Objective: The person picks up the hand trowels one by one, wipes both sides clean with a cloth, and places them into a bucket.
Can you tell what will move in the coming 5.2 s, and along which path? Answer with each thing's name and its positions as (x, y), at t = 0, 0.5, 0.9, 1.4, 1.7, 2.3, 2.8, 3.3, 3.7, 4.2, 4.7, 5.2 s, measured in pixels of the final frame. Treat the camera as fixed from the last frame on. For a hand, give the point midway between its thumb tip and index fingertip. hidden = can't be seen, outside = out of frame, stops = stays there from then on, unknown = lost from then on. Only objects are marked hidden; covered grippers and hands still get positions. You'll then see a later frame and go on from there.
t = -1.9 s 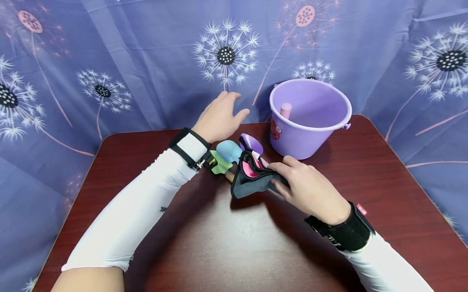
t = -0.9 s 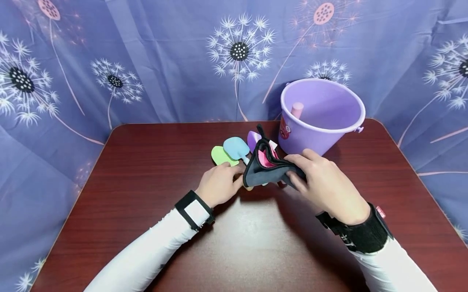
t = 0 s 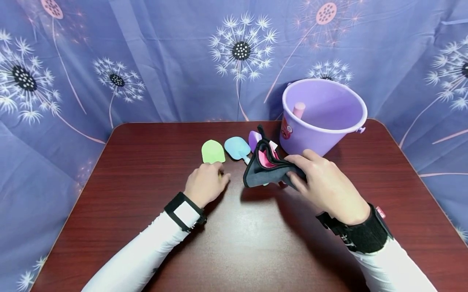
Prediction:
gray and pink cleaning cloth: (267, 165) (265, 165) (261, 161) (254, 158) (250, 156) (251, 161) (260, 153) (268, 146) (263, 149) (250, 159) (246, 163) (251, 162)
green trowel with wooden handle: (214, 161) (203, 159) (200, 153) (216, 150) (225, 155) (234, 161) (235, 157) (232, 152) (232, 152) (233, 158) (230, 156) (229, 151)
left hand: (229, 174) (200, 169) (192, 160) (206, 160) (215, 162) (225, 165) (222, 163) (218, 161) (219, 161) (222, 162) (220, 161) (215, 159)
right hand: (290, 168) (288, 168) (284, 164) (280, 155) (275, 155) (272, 156) (283, 149) (292, 147) (286, 151) (271, 160) (266, 163) (271, 159)

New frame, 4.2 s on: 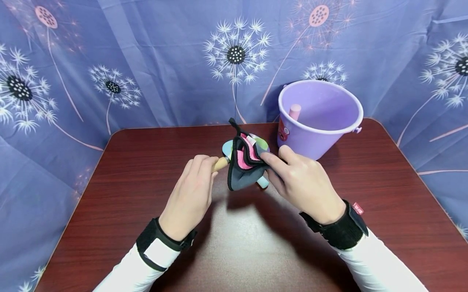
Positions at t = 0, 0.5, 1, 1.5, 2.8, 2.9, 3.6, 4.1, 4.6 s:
gray and pink cleaning cloth: (246, 161) (243, 165) (248, 165) (259, 158) (251, 167) (251, 168) (247, 170) (255, 162) (261, 157)
green trowel with wooden handle: (229, 161) (226, 159) (224, 153) (222, 153) (230, 162) (231, 163) (228, 166) (230, 160) (224, 155)
left hand: (219, 166) (217, 164) (211, 163) (209, 162) (218, 168) (219, 169) (221, 170) (216, 168) (210, 163)
right hand: (267, 162) (263, 165) (267, 161) (280, 151) (273, 163) (271, 164) (267, 164) (276, 156) (283, 152)

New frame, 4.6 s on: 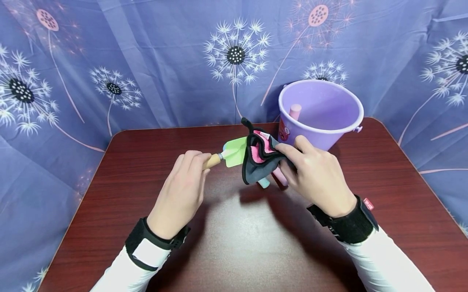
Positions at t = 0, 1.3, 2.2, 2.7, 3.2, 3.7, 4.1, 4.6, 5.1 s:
gray and pink cleaning cloth: (261, 157) (246, 170) (249, 174) (251, 170) (251, 169) (266, 154) (270, 143) (260, 150) (247, 162)
green trowel with wooden handle: (224, 155) (227, 155) (232, 165) (233, 167) (232, 166) (225, 157) (213, 150) (212, 148) (222, 155)
left hand: (210, 163) (215, 164) (222, 171) (223, 173) (222, 172) (211, 165) (202, 158) (203, 161) (210, 170)
right hand: (283, 152) (266, 171) (267, 172) (271, 164) (273, 162) (287, 149) (295, 145) (284, 150) (272, 160)

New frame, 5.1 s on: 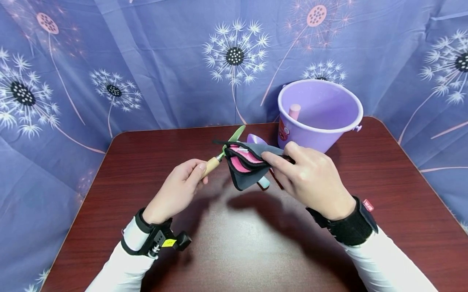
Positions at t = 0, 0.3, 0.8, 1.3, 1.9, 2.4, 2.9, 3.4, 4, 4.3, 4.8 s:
gray and pink cleaning cloth: (246, 162) (245, 168) (253, 164) (264, 152) (269, 147) (253, 162) (245, 168) (251, 167) (262, 156) (265, 152) (258, 152)
green trowel with wooden handle: (222, 155) (226, 169) (233, 169) (233, 166) (231, 163) (234, 166) (229, 168) (229, 165) (226, 166) (225, 166) (218, 161)
left hand: (210, 170) (218, 178) (224, 179) (222, 177) (220, 175) (222, 180) (219, 179) (216, 178) (211, 177) (209, 177) (201, 176)
right hand: (271, 160) (268, 162) (275, 155) (288, 146) (291, 145) (275, 157) (268, 163) (273, 158) (284, 146) (286, 144) (280, 149)

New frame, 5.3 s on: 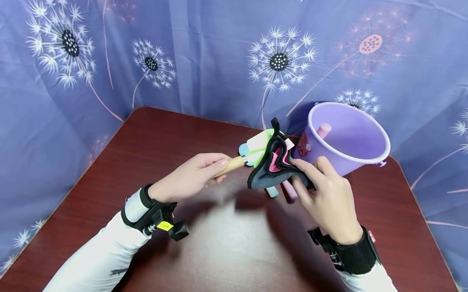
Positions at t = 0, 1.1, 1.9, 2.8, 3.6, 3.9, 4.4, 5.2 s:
gray and pink cleaning cloth: (274, 162) (277, 172) (287, 168) (279, 171) (271, 176) (273, 176) (285, 168) (291, 165)
green trowel with wooden handle: (246, 159) (248, 159) (251, 163) (257, 172) (254, 175) (255, 174) (260, 169) (262, 166)
left hand: (228, 170) (229, 170) (228, 173) (244, 180) (246, 182) (246, 181) (248, 177) (250, 176)
right hand: (297, 168) (301, 168) (309, 165) (302, 171) (292, 176) (296, 173) (310, 165) (312, 166)

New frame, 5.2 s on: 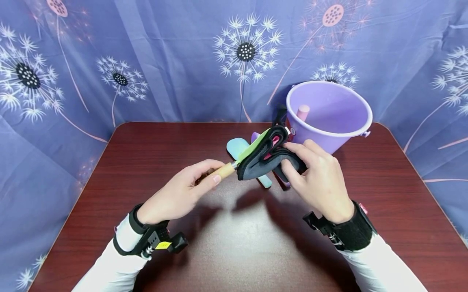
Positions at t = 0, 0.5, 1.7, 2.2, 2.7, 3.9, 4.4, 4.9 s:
gray and pink cleaning cloth: (268, 156) (267, 167) (268, 158) (264, 174) (261, 183) (256, 190) stops
green trowel with wooden handle: (238, 162) (238, 164) (216, 155) (226, 132) (260, 92) (307, 112) (302, 108) (299, 111)
left hand: (228, 175) (227, 173) (200, 158) (210, 131) (246, 89) (308, 95) (301, 107) (303, 96)
right hand: (288, 153) (280, 161) (286, 158) (283, 169) (280, 177) (272, 185) (270, 186) (274, 184)

